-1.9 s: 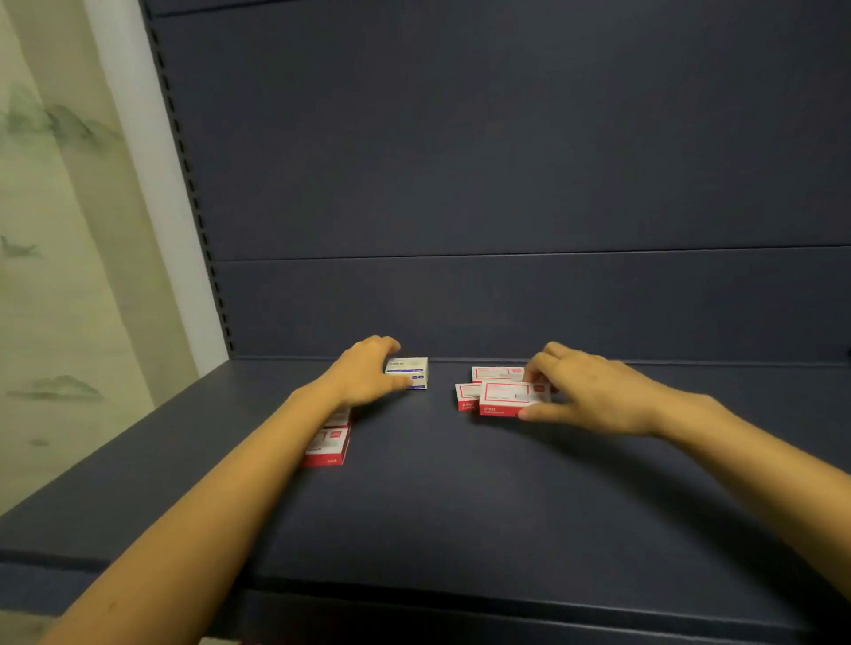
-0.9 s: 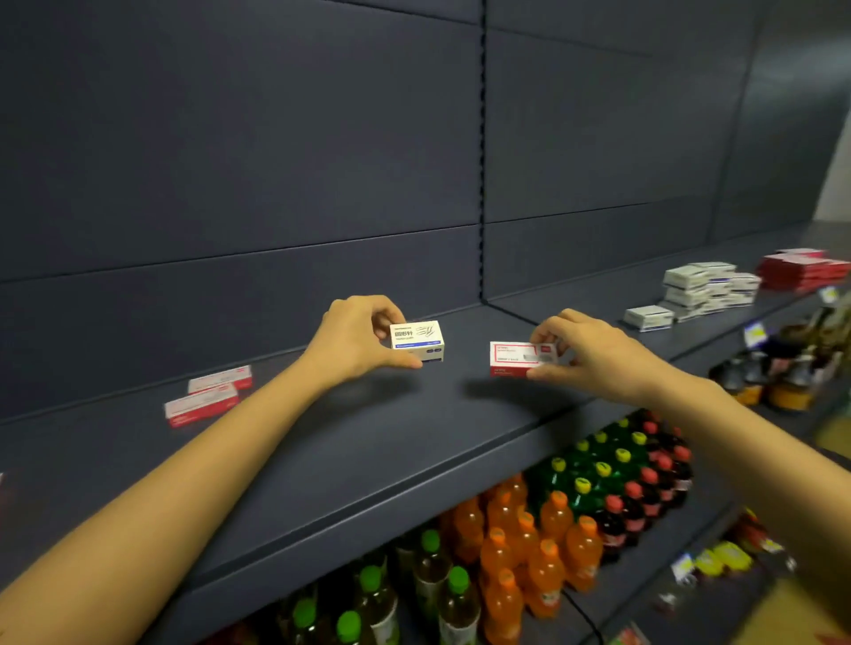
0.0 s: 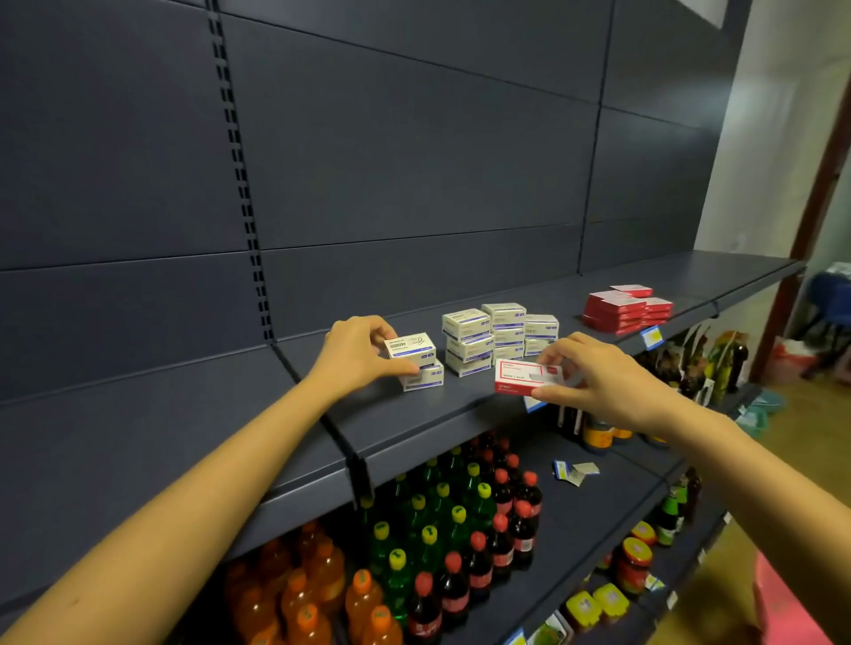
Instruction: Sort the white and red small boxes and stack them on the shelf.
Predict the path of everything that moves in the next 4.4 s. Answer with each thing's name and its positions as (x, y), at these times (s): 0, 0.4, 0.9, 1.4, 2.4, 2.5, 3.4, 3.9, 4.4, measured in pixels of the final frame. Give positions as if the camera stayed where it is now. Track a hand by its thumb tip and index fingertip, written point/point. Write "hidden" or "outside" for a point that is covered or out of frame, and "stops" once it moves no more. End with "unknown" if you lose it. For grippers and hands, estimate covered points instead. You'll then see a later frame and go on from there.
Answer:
red and white small box: (528, 378) (552, 318) (613, 295) (623, 286) hidden hidden hidden hidden hidden
left hand: (420, 368)/(396, 346) (434, 310)/(416, 302) (534, 274)/(516, 264) (571, 266)/(552, 262) (415, 345)/(373, 341) (349, 385)/(301, 384) outside outside outside
right hand: (529, 389)/(533, 362) (553, 329)/(552, 309) (611, 301)/(605, 290) (624, 291)/(612, 283) (472, 302)/(443, 293) (428, 325)/(396, 316) outside outside outside

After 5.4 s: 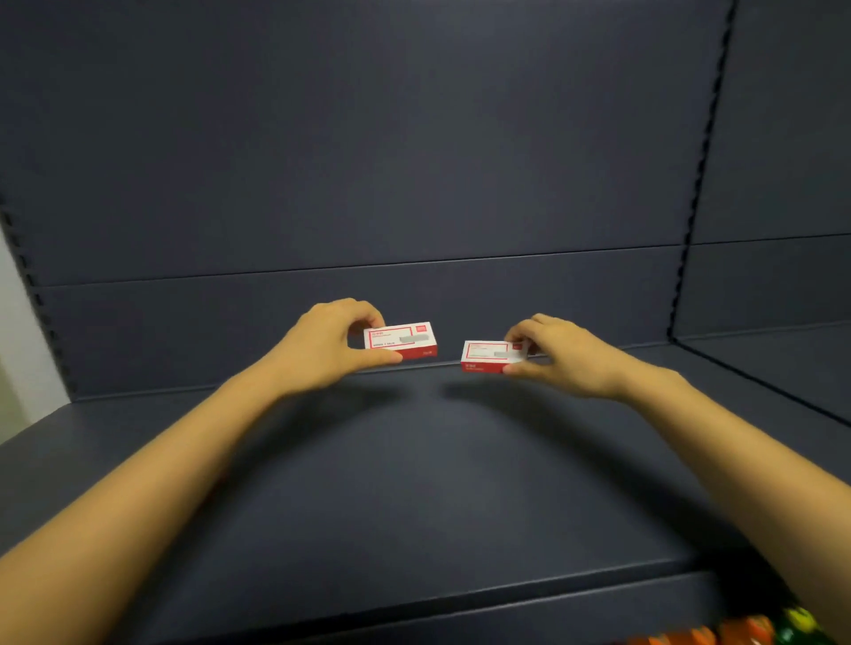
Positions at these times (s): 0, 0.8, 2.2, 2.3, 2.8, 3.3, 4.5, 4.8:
red and white small box: (400, 342) outside outside outside outside stops
red and white small box: (493, 355) outside outside outside outside outside stops
left hand: (401, 356)/(387, 329) outside outside outside outside outside outside outside
right hand: (499, 364)/(502, 338) outside outside outside outside outside (819, 553)/(720, 497) (451, 533)/(409, 501)

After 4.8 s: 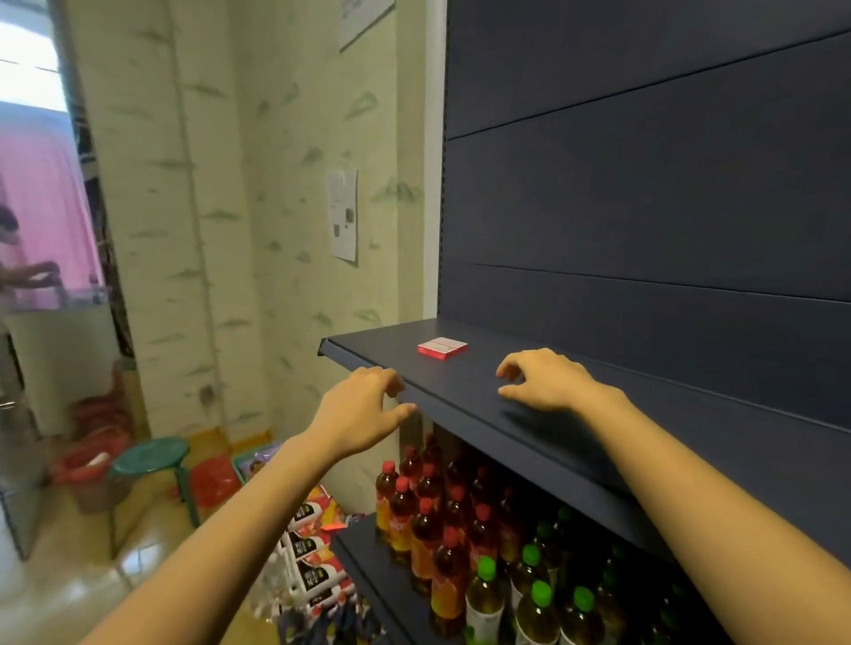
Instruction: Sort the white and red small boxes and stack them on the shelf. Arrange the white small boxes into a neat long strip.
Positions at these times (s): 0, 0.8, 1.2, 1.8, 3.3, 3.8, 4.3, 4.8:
red and white small box: (437, 350) (437, 350) (421, 347) (431, 316) hidden hidden hidden hidden
red and white small box: (448, 344) (448, 344) (448, 344) (490, 349) hidden hidden hidden hidden
left hand: (417, 397)/(403, 382) (432, 351)/(437, 338) (420, 351)/(427, 342) (430, 324)/(438, 310) unknown
right hand: (495, 385)/(494, 373) (474, 346)/(480, 339) (454, 344)/(471, 333) (488, 353)/(511, 346) unknown

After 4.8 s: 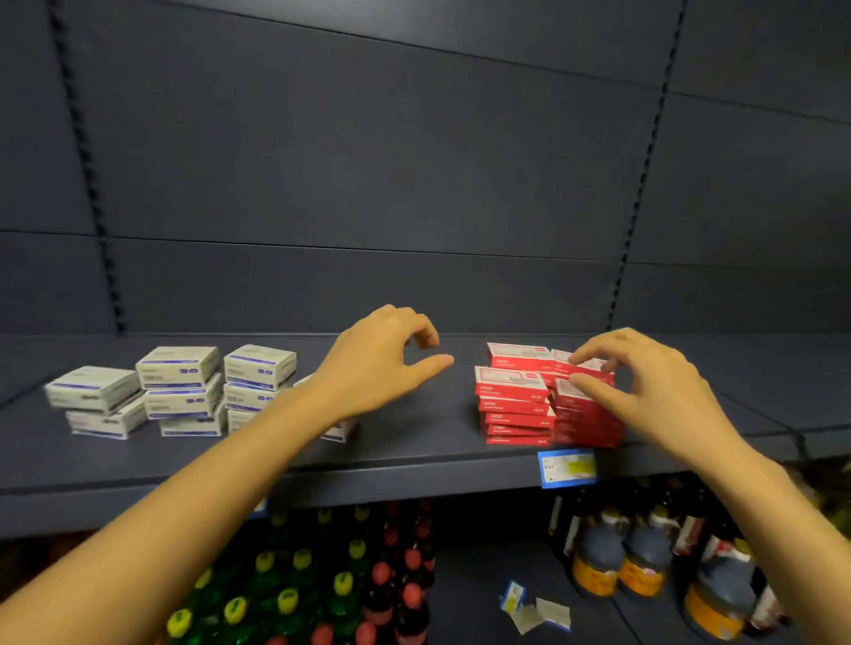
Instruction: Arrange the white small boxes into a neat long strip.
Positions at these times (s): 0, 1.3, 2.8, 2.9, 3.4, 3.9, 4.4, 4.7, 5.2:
white and blue paper clip box: (92, 388) (92, 388) (92, 388) (92, 388) (99, 378) (217, 340) (236, 357) (239, 355) (243, 351)
white and blue paper clip box: (177, 364) (194, 314) (248, 336) stops
white and blue paper clip box: (259, 364) (277, 321) (285, 337) stops
white and blue paper clip box: (253, 395) (253, 395) (253, 395) (253, 395) (257, 387) (280, 336) (293, 361) (286, 357) (284, 351)
left hand: (453, 353)/(440, 340) (189, 325)/(197, 309) (146, 292)/(185, 328) (122, 320)/(163, 337) (91, 402)/(121, 373) (218, 356)/(216, 332) (236, 372)/(235, 342) (230, 364)/(231, 344) (230, 361)/(231, 337)
right hand: (568, 376)/(568, 365) (267, 324)/(279, 316) (292, 320)/(287, 319) (273, 321)/(271, 325) (238, 401)/(258, 371) (273, 343)/(280, 326) (290, 366)/(296, 345) (285, 366)/(291, 344) (281, 360)/(289, 345)

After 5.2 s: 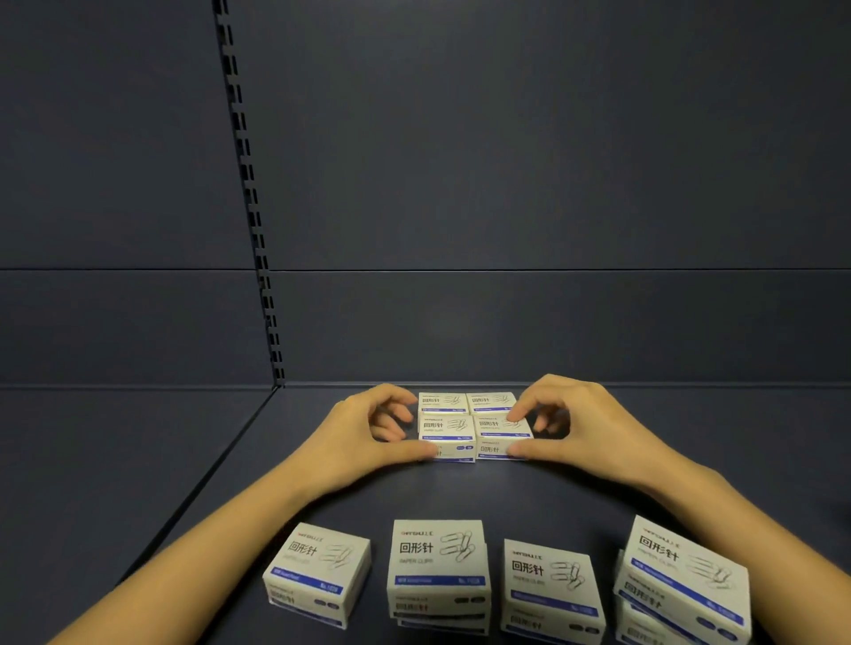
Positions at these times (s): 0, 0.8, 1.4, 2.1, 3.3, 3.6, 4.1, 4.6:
white and blue paper clip box: (318, 573) (317, 554) (442, 467) (449, 467) stops
white and blue paper clip box: (439, 567) (439, 562) (525, 447) (512, 467) (511, 457) stops
white and blue paper clip box: (443, 622) (443, 622) (443, 622) (443, 622) (445, 520) (452, 513) stops
white and blue paper clip box: (552, 590) (552, 590) (552, 590) (552, 590) (539, 527) (526, 514) (540, 523) (540, 523)
white and blue paper clip box: (682, 580) (682, 580) (682, 580) (682, 580) (682, 580) (682, 580) (682, 580) (721, 532)
white and blue paper clip box: (654, 630) (654, 630) (654, 630) (654, 630) (654, 630) (654, 630) (654, 630) (676, 616)
left hand: (434, 452)/(425, 410) (300, 603)/(321, 525) (440, 489)/(431, 441) (439, 485)/(430, 451) (433, 552)/(422, 492) (443, 545)/(428, 503) (455, 519)/(430, 494) outside/(667, 570)
right hand: (505, 451)/(509, 425) (450, 634)/(457, 528) (530, 472)/(525, 432) (520, 492)/(524, 449) (536, 551)/(525, 485) (523, 526)/(516, 479) (702, 631)/(644, 502) (766, 602)/(722, 519)

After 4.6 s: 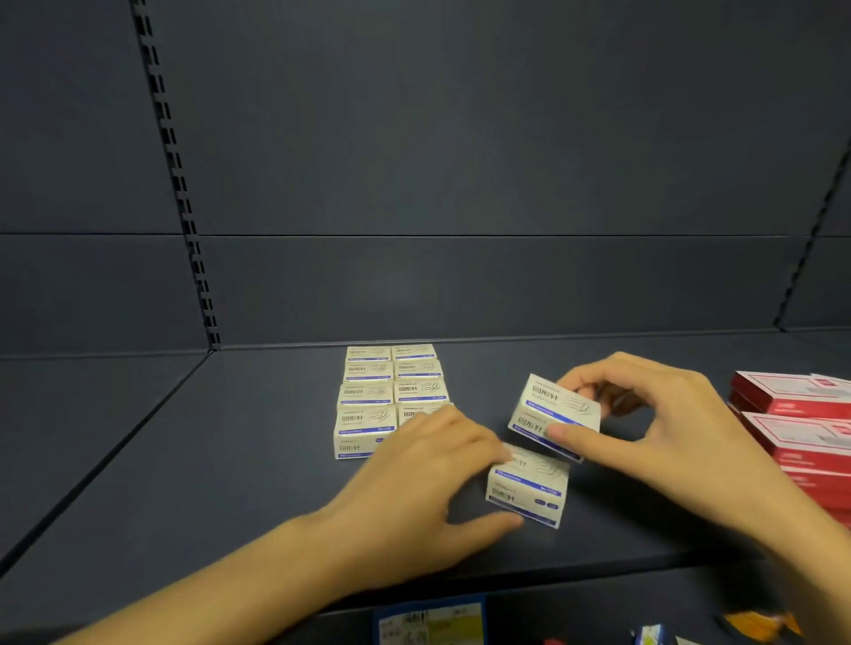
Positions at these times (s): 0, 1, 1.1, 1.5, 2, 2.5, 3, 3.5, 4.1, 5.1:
white and blue paper clip box: (422, 412) (422, 412) (422, 412) (422, 412) (422, 412) (427, 415) (433, 427) stops
white and blue paper clip box: (555, 416) (466, 467) (451, 479) (430, 459) (427, 457) (437, 460) (444, 477) stops
white and blue paper clip box: (528, 485) (350, 488) (350, 482) (359, 465) (355, 462) (368, 466) (370, 483) stops
left hand: (528, 516)/(521, 452) (347, 528)/(349, 463) (346, 523)/(352, 465) (353, 492)/(366, 449) (348, 403)/(344, 352) (342, 364)/(394, 380) (351, 376)/(408, 402) (349, 332)/(341, 326) (355, 354)/(355, 359) (427, 323)/(440, 327)
right hand: (558, 442)/(551, 404) (463, 494)/(459, 442) (448, 505)/(446, 453) (432, 488)/(434, 444) (449, 398)/(437, 365) (432, 365)/(397, 377) (438, 385)/(404, 393) (450, 334)/(450, 327) (431, 352)/(431, 352) (497, 349)/(481, 342)

